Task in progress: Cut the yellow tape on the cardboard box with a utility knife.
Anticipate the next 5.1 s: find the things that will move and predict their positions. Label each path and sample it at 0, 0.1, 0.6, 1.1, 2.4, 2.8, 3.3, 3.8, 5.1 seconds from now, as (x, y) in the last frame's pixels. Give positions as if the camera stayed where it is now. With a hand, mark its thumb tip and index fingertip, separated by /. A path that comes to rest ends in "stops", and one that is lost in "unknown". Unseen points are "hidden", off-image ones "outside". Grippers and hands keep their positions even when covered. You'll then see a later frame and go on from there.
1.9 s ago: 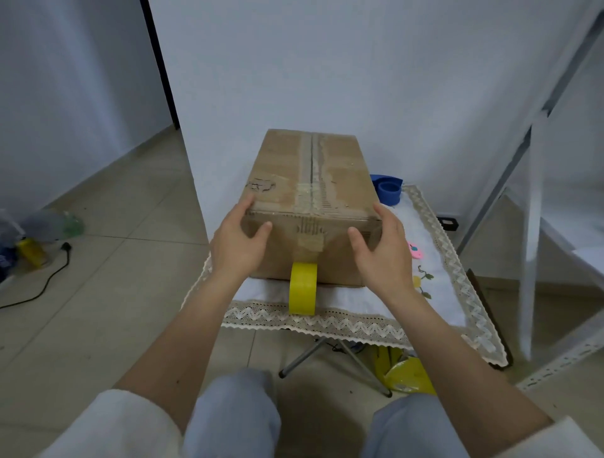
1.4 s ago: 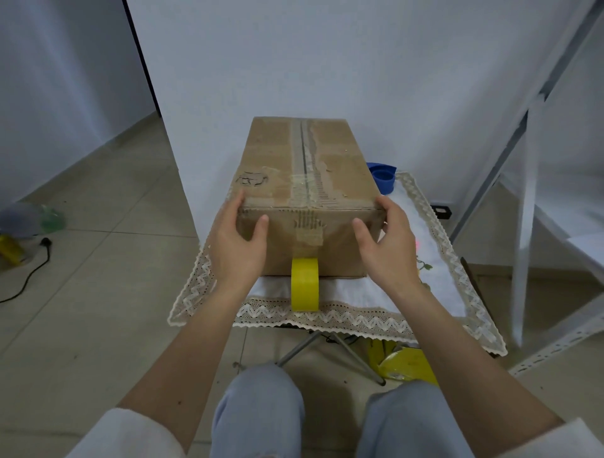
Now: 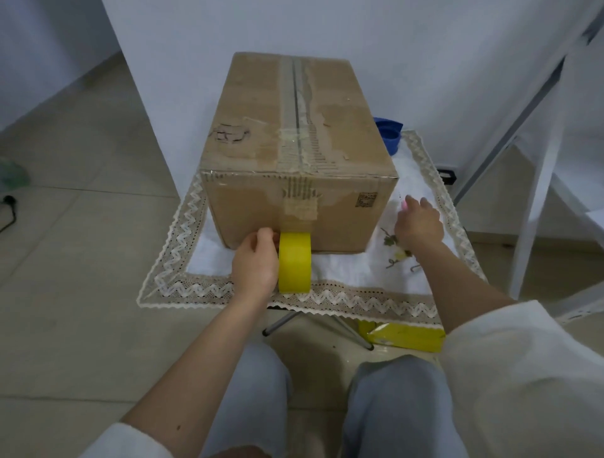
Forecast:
yellow tape roll: (294, 263) (295, 262) (296, 262) (296, 264) (295, 269) (294, 271) (294, 270) (293, 273) (291, 275)
small pink utility knife: (404, 204) (404, 205) (402, 212) (401, 223) (332, 266) (303, 251) (301, 243) (282, 253) (275, 250)
left hand: (264, 227)/(279, 240) (264, 228)/(279, 240) (267, 227)/(280, 240) (271, 225)/(279, 234) (293, 234)/(283, 241) (299, 232)/(307, 253) (295, 243)/(311, 251) (287, 243)/(311, 257) (284, 233)/(308, 258)
right hand: (407, 210)/(408, 206) (404, 210)/(407, 205) (400, 219)/(408, 209) (386, 228)/(390, 220) (337, 243)/(327, 242) (316, 233)/(312, 228) (314, 228)/(312, 216) (297, 234)/(300, 228) (299, 235)/(300, 232)

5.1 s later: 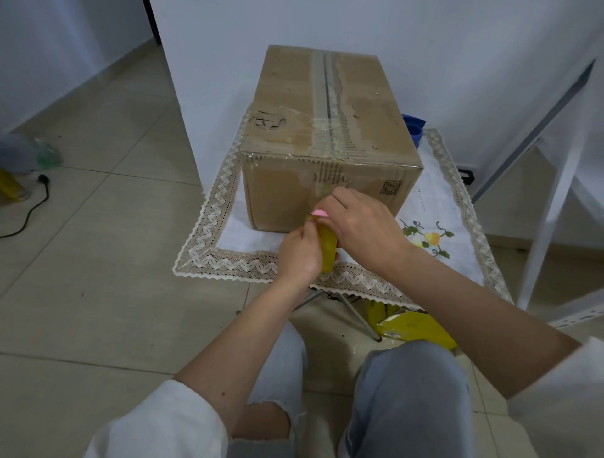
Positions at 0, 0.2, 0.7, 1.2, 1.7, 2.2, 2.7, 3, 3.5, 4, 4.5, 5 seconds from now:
yellow tape roll: (325, 245) (325, 244) (324, 242) (322, 243) (324, 246) (325, 247) (326, 247) (319, 249) (308, 255) (343, 262) (431, 245) (422, 226)
small pink utility knife: (321, 213) (321, 213) (331, 214) (343, 218) (318, 213) (317, 214) (336, 220) (352, 223) (355, 232) (396, 245) (457, 252) (452, 248)
left hand: (314, 213)/(332, 239) (313, 213)/(331, 241) (314, 218)/(330, 241) (303, 220)/(320, 243) (307, 216)/(326, 239) (311, 215)/(332, 239) (314, 221)/(330, 243) (306, 227)/(328, 241) (310, 233)/(321, 248) (345, 240)/(355, 260) (451, 257)/(434, 267) (428, 245)/(427, 234)
right hand: (325, 217)/(327, 213) (327, 219)/(327, 215) (341, 223)/(339, 218) (342, 219)/(348, 216) (321, 212)/(324, 212) (333, 223)/(327, 217) (348, 228)/(347, 226) (355, 226)/(359, 223) (351, 233)/(354, 230) (389, 242)/(388, 238) (457, 249)/(453, 240) (459, 245)/(461, 244)

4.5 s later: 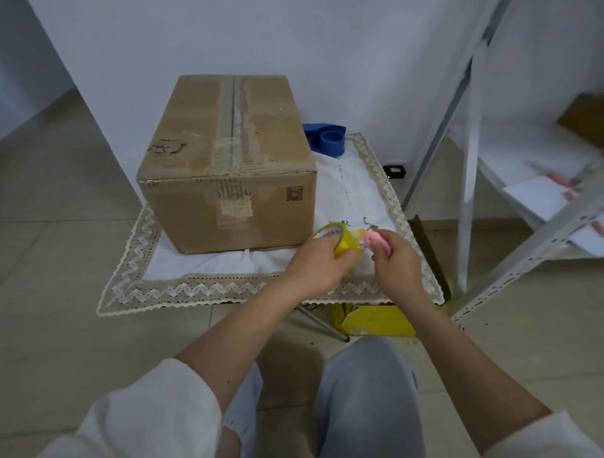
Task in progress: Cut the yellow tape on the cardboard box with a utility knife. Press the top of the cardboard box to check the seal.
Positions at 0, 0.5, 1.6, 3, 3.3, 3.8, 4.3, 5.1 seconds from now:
yellow tape roll: (338, 242) (339, 225) (315, 228) stops
left hand: (358, 249)/(349, 261) (349, 241)/(349, 231) (272, 194)/(283, 187) (222, 185)/(220, 167) (224, 187)/(220, 167) (222, 186)/(220, 168) (222, 187)/(220, 168) (233, 205)/(220, 168)
right hand: (372, 240)/(370, 232) (378, 236)/(383, 235) (311, 193)/(310, 187) (237, 189)/(243, 163) (237, 194)/(245, 163) (224, 197)/(245, 169) (224, 213)/(245, 169) (242, 206)/(246, 164)

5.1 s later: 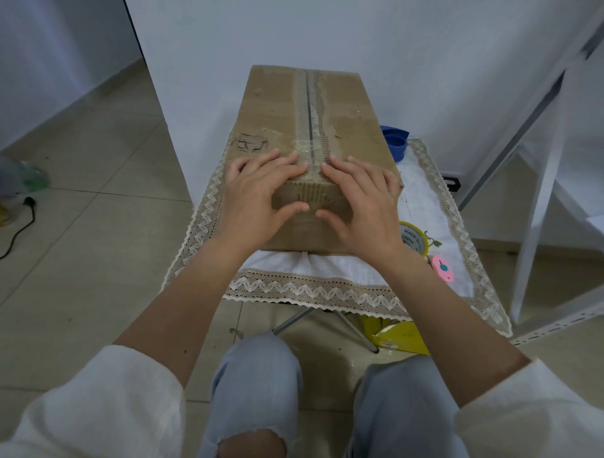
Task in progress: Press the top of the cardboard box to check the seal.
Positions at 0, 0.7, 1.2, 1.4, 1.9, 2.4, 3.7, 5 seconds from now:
left hand: (310, 205)/(302, 165) (308, 210)/(301, 165) (309, 212)/(301, 166) (309, 211)/(301, 165) (304, 200)/(301, 164) (303, 199)/(300, 163) (321, 213)/(297, 165) (258, 156)/(234, 166)
right hand: (317, 207)/(329, 164) (309, 216)/(327, 166) (312, 222)/(328, 166) (316, 228)/(328, 165) (298, 206)/(327, 168) (306, 217)/(328, 166) (318, 233)/(331, 163) (399, 173)/(390, 183)

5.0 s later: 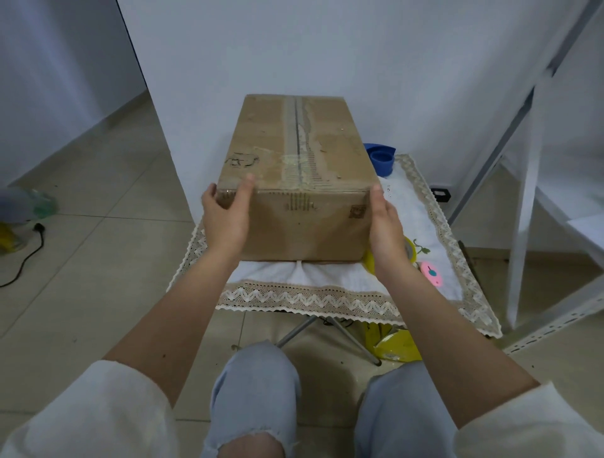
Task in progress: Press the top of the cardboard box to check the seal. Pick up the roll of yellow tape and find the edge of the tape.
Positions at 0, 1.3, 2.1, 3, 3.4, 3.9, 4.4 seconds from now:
yellow tape roll: (404, 251) (404, 251) (389, 247) (408, 235) (406, 239) stops
left hand: (250, 175)/(229, 185) (257, 179)/(213, 161) (410, 269)/(410, 247) (424, 249)/(408, 214) (421, 256)/(404, 216) (412, 262)/(404, 220) (418, 261)/(406, 225)
right hand: (378, 184)/(373, 194) (390, 217)/(381, 219) (431, 250)/(431, 246) (438, 224)/(412, 237) (414, 237)/(411, 233) (415, 247)/(406, 231) (418, 248)/(407, 230)

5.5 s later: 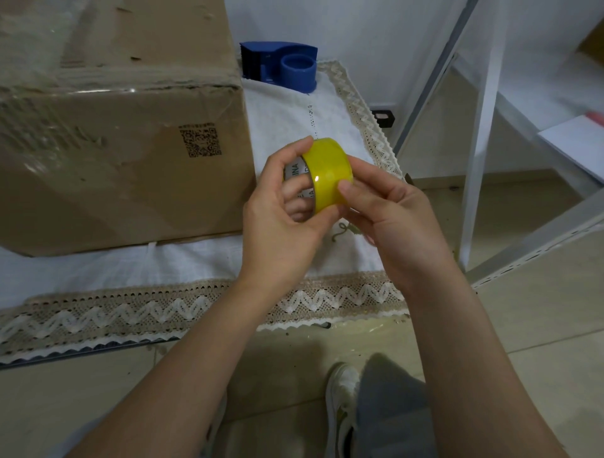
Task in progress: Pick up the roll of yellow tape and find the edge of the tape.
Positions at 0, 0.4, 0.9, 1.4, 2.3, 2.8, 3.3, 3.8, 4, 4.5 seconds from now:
left hand: (346, 208)/(310, 143) (345, 210)/(315, 139) (340, 222)/(334, 153) (337, 220)/(338, 145) (330, 218)/(334, 139) (331, 222)/(337, 140) (331, 216)/(335, 137) (339, 195)/(302, 122) (342, 197)/(313, 129) (344, 206)/(325, 135)
right hand: (338, 186)/(336, 158) (339, 172)/(331, 157) (334, 197)/(322, 184) (335, 191)/(319, 185) (329, 201)/(330, 195) (335, 200)/(322, 193) (330, 206)/(328, 195) (355, 169)/(353, 134) (348, 176)/(343, 152) (356, 172)/(353, 172)

